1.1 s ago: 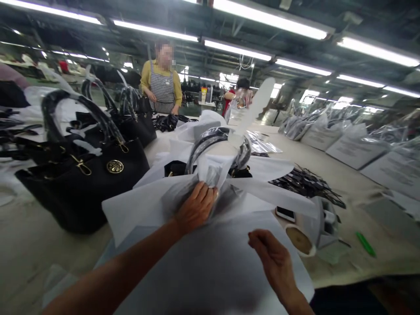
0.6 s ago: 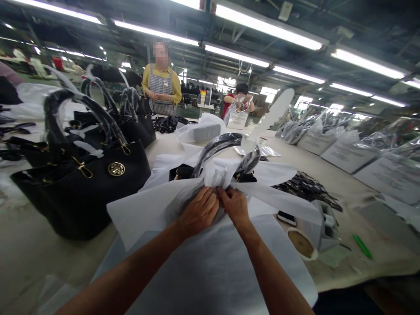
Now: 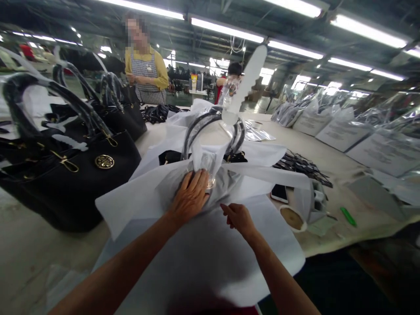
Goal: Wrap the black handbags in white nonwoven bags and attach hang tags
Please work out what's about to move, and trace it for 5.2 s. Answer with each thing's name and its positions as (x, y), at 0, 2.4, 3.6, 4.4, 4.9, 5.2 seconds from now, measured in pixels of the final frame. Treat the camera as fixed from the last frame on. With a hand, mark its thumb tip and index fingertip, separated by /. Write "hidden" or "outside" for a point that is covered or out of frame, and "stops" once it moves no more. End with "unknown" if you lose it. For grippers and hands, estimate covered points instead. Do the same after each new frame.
black hang tag with gold lettering: hidden hidden (281, 157) (297, 166) (303, 221) (268, 249)
right hand: (221, 203)/(225, 216) (279, 171)/(282, 169) (299, 137)/(296, 141) (321, 139)/(315, 139) (340, 180)/(332, 176) (289, 198)/(282, 191)

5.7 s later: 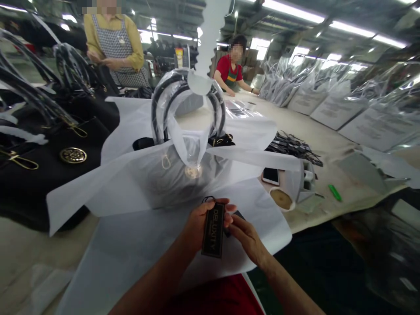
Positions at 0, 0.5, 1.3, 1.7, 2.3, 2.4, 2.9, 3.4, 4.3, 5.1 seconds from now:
black hang tag with gold lettering: (213, 230) (199, 251) (198, 258) (196, 258) (192, 257) (192, 259) (191, 275) (190, 268) (189, 257) (193, 265)
small black hang tag with white label: (236, 220) (243, 230) (244, 223) (239, 237) (235, 241) (235, 242) (239, 230) (295, 156) hidden hidden
left hand: (216, 204)/(227, 202) (211, 228)/(223, 220) (216, 227)/(224, 226) (215, 228)/(223, 226) (214, 228)/(218, 233) (214, 228)/(218, 234) (215, 248)/(223, 260) unknown
right hand: (227, 224)/(219, 221) (233, 220)/(234, 227) (239, 209)/(240, 213) (228, 221)/(230, 225) (223, 217)/(223, 224) (223, 218)/(223, 223) (239, 206)/(239, 213) (299, 138)/(296, 141) (209, 210)/(205, 211) (201, 226)/(201, 234)

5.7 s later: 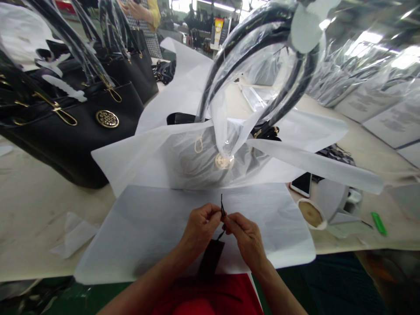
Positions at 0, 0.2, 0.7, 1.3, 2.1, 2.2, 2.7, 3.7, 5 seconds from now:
white nonwoven wrapping sheet: (209, 166) (209, 166) (209, 166) (200, 162) (198, 168) (199, 169) (198, 173) (227, 162) (227, 162)
black hang tag with gold lettering: (211, 259) (212, 260) (219, 256) (227, 202) (222, 169) (221, 169) (216, 169) (205, 182) (194, 137)
left hand: (221, 214)/(225, 219) (220, 213)/(224, 218) (209, 201)/(214, 203) (187, 132)/(184, 111) (182, 115)/(199, 102) (190, 118)/(205, 117) (181, 132)/(187, 140) (189, 167)/(180, 171) (152, 163)/(174, 146)
right hand: (225, 218)/(223, 229) (227, 217)/(224, 228) (224, 205)/(221, 214) (231, 165)/(226, 171) (205, 124)/(199, 125) (203, 120)/(197, 124) (205, 136)/(206, 140) (205, 190)/(203, 180) (190, 148)/(194, 151)

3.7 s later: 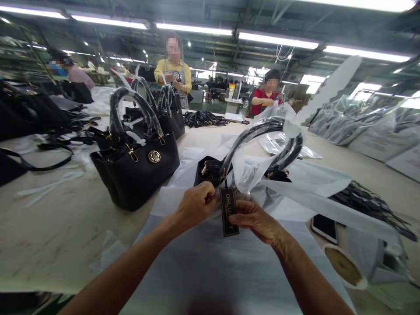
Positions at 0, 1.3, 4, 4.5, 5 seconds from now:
black handbag with gold emblem: (241, 194) (241, 194) (243, 160) (238, 157) (237, 125)
white nonwoven wrapping sheet: (246, 197) (246, 197) (238, 154) (233, 151) (236, 128)
black hang tag with gold lettering: (229, 212) (224, 177) hidden hidden hidden
left hand: (216, 198)/(209, 201) (200, 194)/(210, 182) (251, 122)/(244, 117) unknown
right hand: (230, 219)/(227, 210) (220, 184)/(221, 186) (243, 202)/(236, 198) (243, 202)/(238, 196) (239, 202)/(235, 199)

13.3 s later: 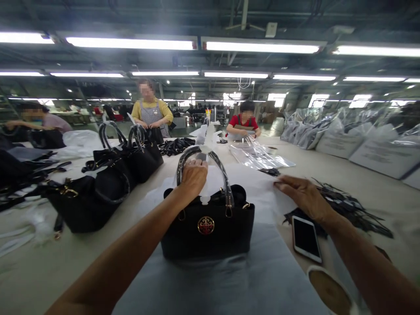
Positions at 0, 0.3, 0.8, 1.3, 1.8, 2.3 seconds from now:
white nonwoven wrapping sheet: (213, 188) (215, 186) (211, 197) (210, 198) (210, 206) (205, 205)
left hand: (201, 166)/(204, 168) (208, 180)/(211, 181) (218, 216)/(220, 215) (203, 204)/(203, 203) (206, 225)/(207, 224) (211, 231)/(212, 229)
right hand: (274, 184)/(274, 189) (279, 188)/(275, 187) (248, 220)/(241, 204) (218, 218)/(210, 215) (219, 228)/(213, 230) (253, 263)/(245, 253)

